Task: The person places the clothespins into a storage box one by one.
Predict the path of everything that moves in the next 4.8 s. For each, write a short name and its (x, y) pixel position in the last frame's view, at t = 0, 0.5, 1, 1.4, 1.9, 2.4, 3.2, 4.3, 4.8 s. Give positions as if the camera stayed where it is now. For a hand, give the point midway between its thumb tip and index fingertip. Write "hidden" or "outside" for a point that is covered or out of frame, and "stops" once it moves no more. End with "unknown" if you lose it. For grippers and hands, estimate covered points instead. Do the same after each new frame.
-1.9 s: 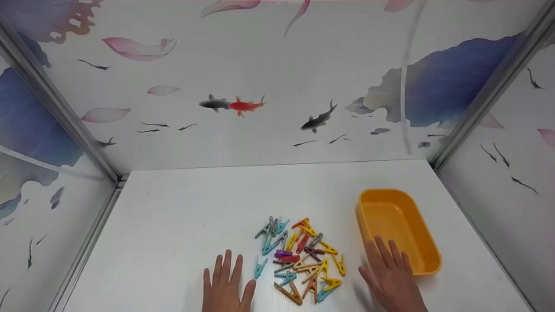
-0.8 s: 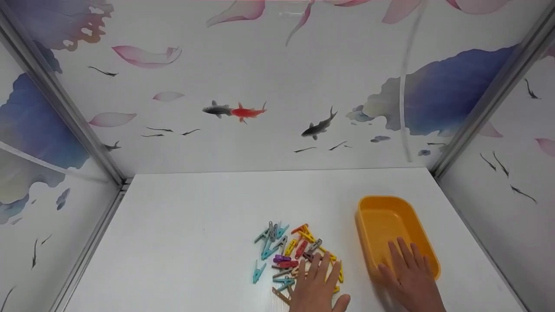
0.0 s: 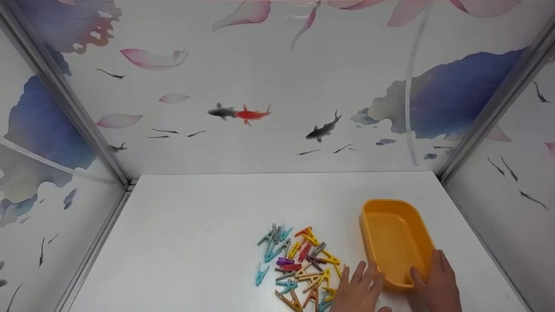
orange plastic storage box: (398, 244) (385, 243) (376, 245) (364, 245) (351, 244) stops
left hand: (391, 290) (378, 288) (363, 286) (352, 286) (340, 285) (331, 284) (325, 296) (323, 295) (327, 289)
right hand: (426, 257) (415, 259) (414, 263) (402, 263) (389, 260) (385, 267) (385, 282) stops

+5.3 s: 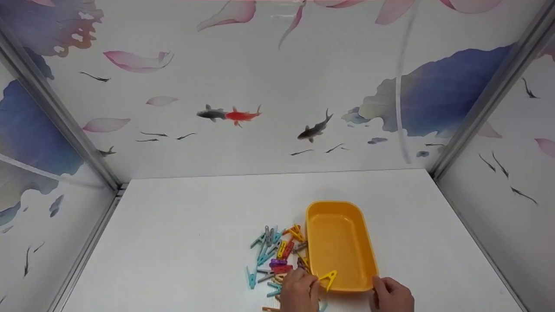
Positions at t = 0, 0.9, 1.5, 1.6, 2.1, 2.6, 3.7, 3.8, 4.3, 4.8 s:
light blue clothespin: (323, 307) hidden hidden hidden hidden (323, 304) (322, 286) (323, 283) (330, 276) (345, 269)
left hand: (323, 280) (327, 297) (328, 305) (328, 305) (328, 306) (326, 303) (337, 279) (338, 277) (343, 269) (333, 268)

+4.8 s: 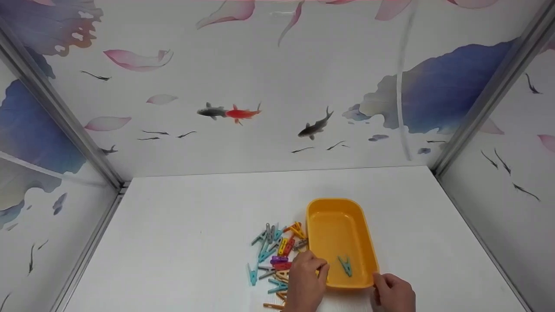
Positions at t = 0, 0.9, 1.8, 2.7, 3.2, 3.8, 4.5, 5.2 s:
orange clothespin: hidden hidden (302, 300) (304, 294) (313, 280) (328, 268) (338, 281) (338, 281)
left hand: (333, 265) (306, 291) (300, 309) (298, 302) (309, 287) (324, 276) (327, 273) (305, 280)

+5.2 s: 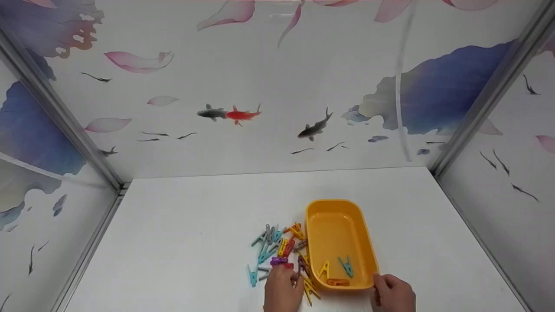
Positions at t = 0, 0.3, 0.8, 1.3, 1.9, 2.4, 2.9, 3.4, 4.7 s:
yellow clothespin: (310, 290) (310, 290) (310, 290) (310, 289) (303, 286) (305, 272) (317, 266) (319, 271) (319, 271)
left hand: (305, 281) (306, 292) (311, 303) (310, 305) (301, 300) (304, 285) (317, 277) (314, 271) (278, 296)

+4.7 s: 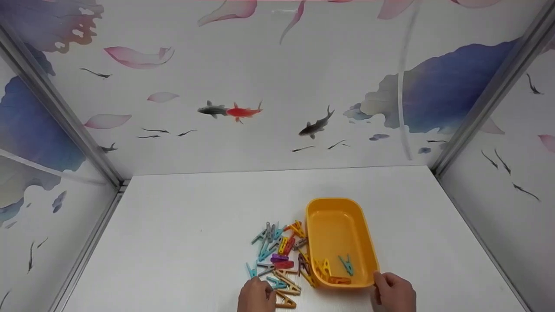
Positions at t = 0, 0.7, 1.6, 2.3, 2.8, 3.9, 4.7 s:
tan clothespin: (284, 301) (283, 301) (291, 289) (315, 269) (329, 264) (339, 272) (339, 272)
left hand: (278, 293) (276, 306) (286, 298) (311, 279) (325, 272) (302, 273) (274, 286)

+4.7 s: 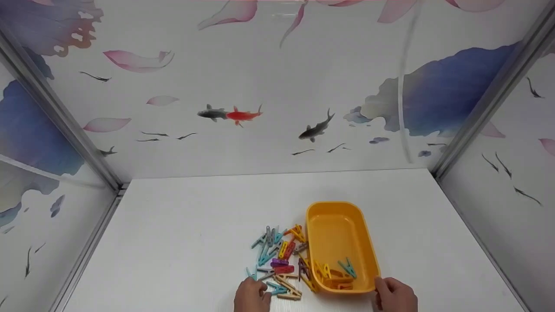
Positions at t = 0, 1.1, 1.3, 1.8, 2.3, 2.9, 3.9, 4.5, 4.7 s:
light blue clothespin: (277, 289) (277, 290) (275, 289) (279, 279) (306, 269) (332, 273) (328, 282) stops
left hand: (274, 291) (270, 296) (270, 294) (277, 286) (305, 277) (329, 278) (293, 274) (281, 289) (283, 293)

